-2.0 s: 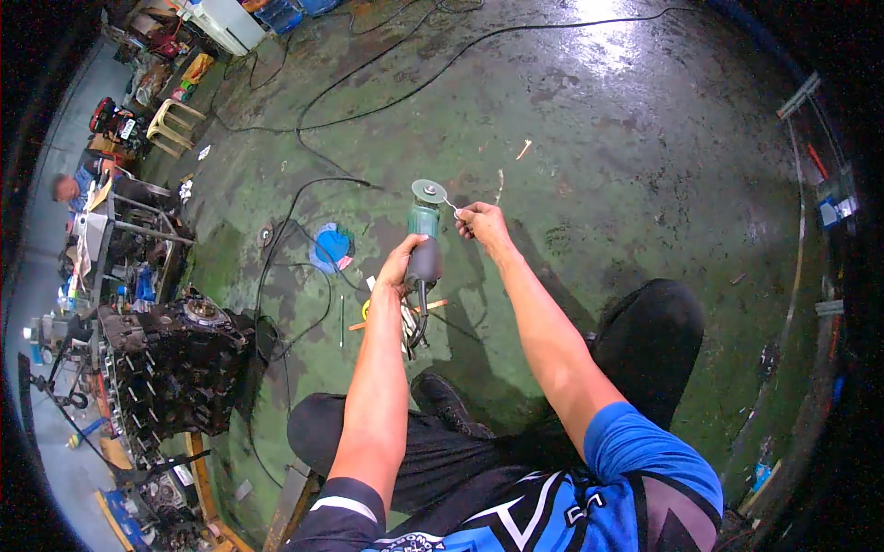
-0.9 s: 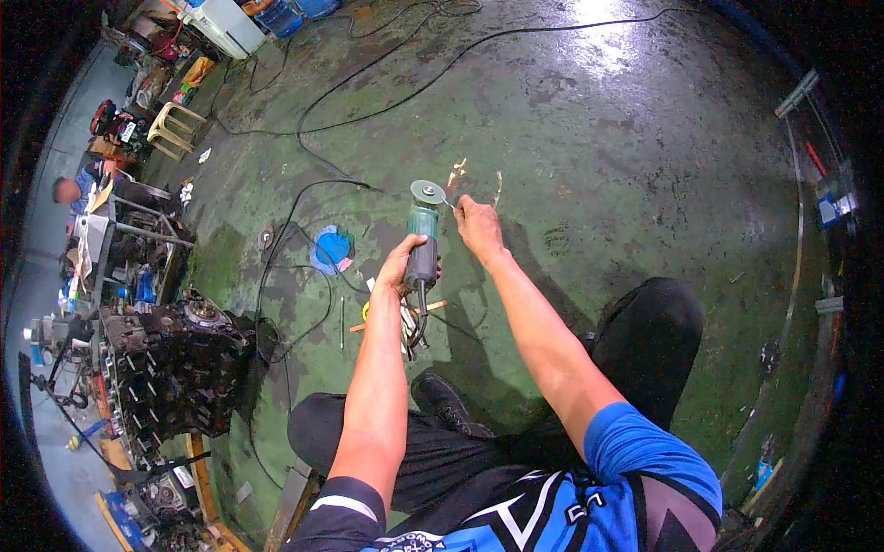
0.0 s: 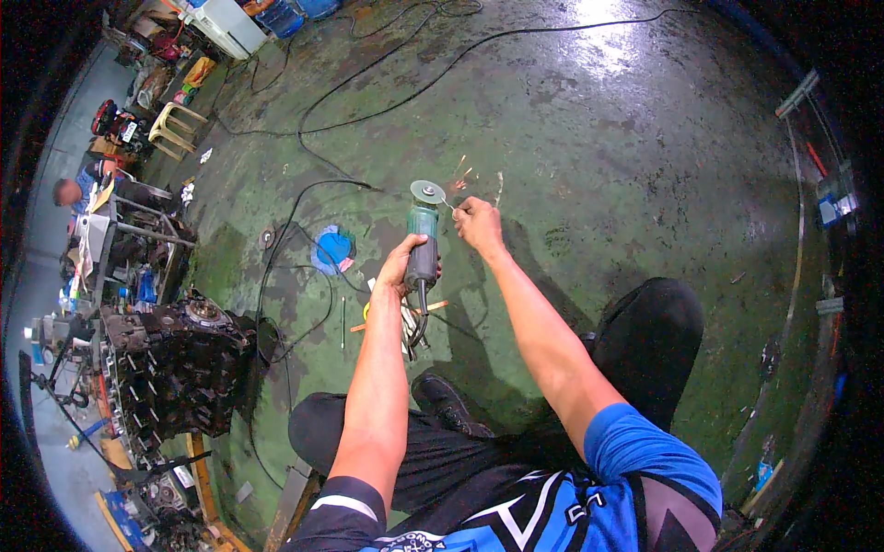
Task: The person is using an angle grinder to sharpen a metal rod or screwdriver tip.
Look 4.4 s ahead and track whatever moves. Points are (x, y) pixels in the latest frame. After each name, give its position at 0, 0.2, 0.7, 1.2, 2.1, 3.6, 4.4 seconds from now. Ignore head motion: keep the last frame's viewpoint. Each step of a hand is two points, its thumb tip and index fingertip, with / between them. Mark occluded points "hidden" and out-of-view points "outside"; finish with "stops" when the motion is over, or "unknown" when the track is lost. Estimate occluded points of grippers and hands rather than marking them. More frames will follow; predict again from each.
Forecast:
thin metal rod: (452, 207) (458, 204) (458, 204) (453, 199) (449, 203) (475, 201) (461, 202)
right hand: (461, 205)/(464, 206) (462, 204)/(464, 206) (462, 204)/(464, 207) (463, 208)/(458, 201) (458, 207)/(461, 201) (481, 204)/(483, 207) (471, 203)/(472, 206)

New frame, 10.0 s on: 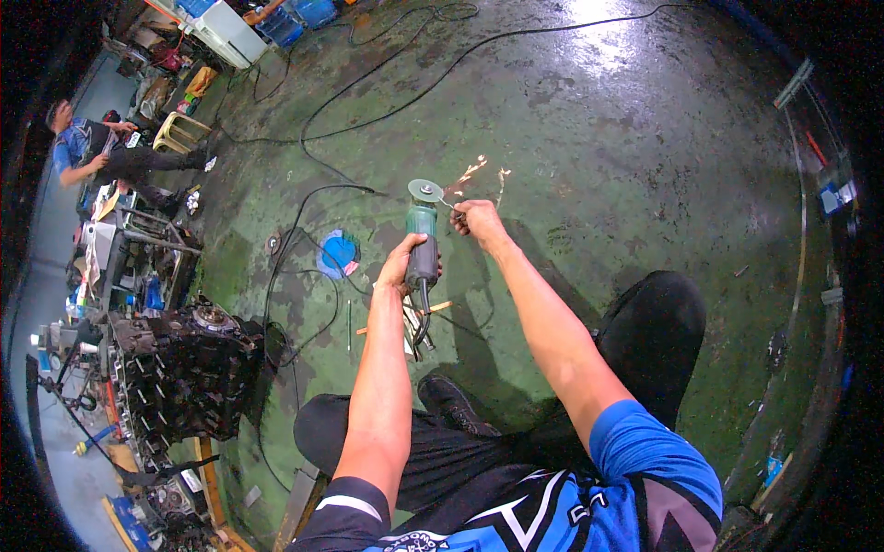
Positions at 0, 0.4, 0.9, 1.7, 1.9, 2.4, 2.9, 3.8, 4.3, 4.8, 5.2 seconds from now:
thin metal rod: (450, 206) (449, 203) (449, 202) (451, 205) (450, 204) (452, 203) (446, 201) (515, 223) (531, 248) (521, 259) (462, 202)
right hand: (458, 200)/(453, 209) (454, 208)/(457, 205) (455, 209)/(457, 205) (458, 199)/(453, 210) (458, 199)/(452, 208) (455, 201)/(455, 212) (454, 210)/(456, 205) (509, 224)/(514, 227) (535, 247)/(535, 243) (528, 246)/(532, 246) (470, 200)/(464, 212)

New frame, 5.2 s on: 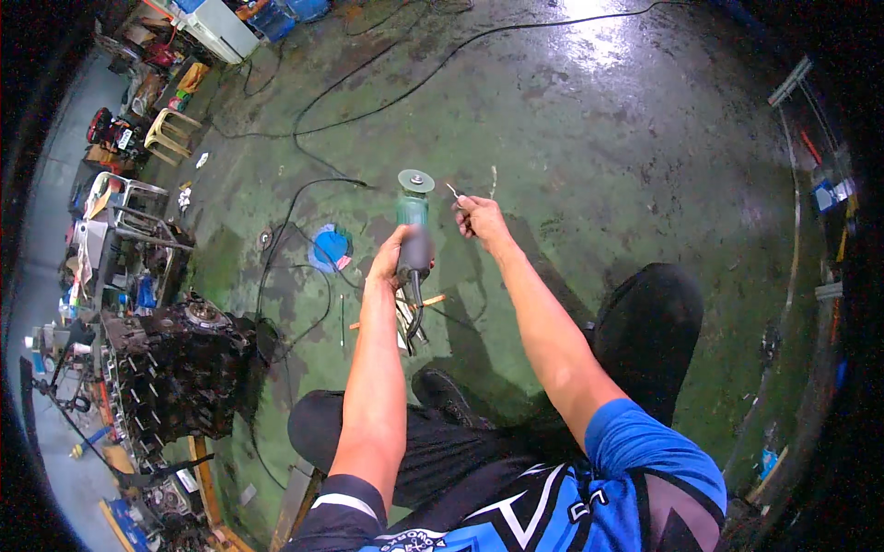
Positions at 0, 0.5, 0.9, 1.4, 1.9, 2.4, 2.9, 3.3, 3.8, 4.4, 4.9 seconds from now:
thin metal rod: (454, 193) (444, 197) (443, 198) (441, 195) (442, 195) (437, 194) (438, 192) (438, 193) (433, 195) (477, 188) (483, 214)
right hand: (463, 192)/(457, 203) (448, 192)/(447, 205) (449, 193)/(446, 207) (447, 196)/(455, 202) (451, 201)/(455, 201) (449, 204)/(451, 202) (449, 201)/(452, 201) (449, 204)/(450, 201) (442, 197)/(449, 203) (478, 193)/(475, 202) (484, 207)/(482, 201)

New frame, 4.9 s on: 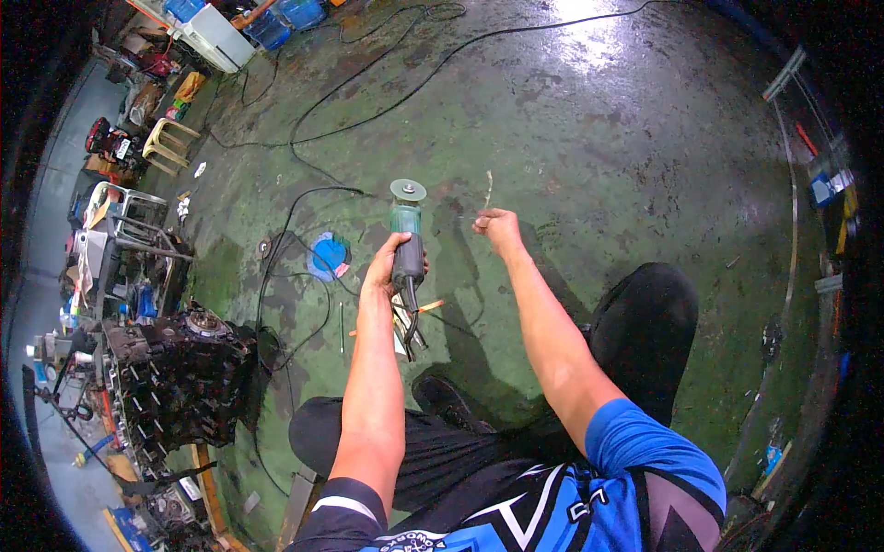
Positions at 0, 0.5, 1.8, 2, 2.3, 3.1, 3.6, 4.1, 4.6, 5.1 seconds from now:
thin metal rod: (478, 221) (465, 201) (436, 203) (438, 200) (438, 201) (434, 200) (444, 199) (432, 202) (430, 200) (450, 198)
right hand: (479, 213)/(477, 207) (469, 202)/(467, 203) (442, 199)/(446, 211) (443, 200)/(445, 211) (442, 199)/(445, 209) (442, 197)/(448, 201) (448, 201)/(453, 195) (440, 206)/(444, 202) (440, 212)/(439, 206) (455, 202)/(456, 203)

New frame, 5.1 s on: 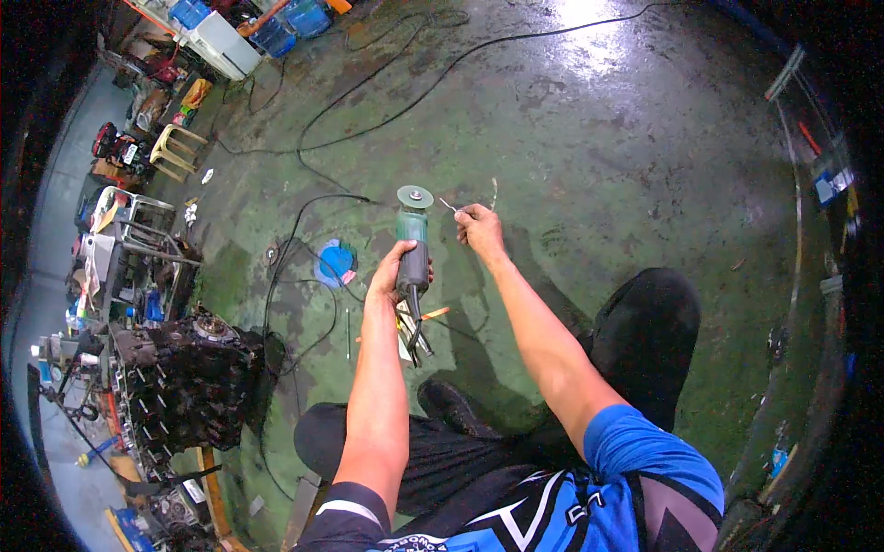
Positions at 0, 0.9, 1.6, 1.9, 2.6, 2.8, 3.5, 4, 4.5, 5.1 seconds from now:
thin metal rod: (450, 207) (446, 215) (511, 262) (520, 260) (455, 200) (462, 197) (466, 195) (443, 213) stops
right hand: (456, 211)/(456, 212) (454, 213)/(453, 211) (522, 253)/(521, 254) (526, 252)/(528, 256) (464, 203)/(457, 208) (470, 198)/(463, 203) (475, 193)/(469, 198) (452, 208)/(449, 216) stops

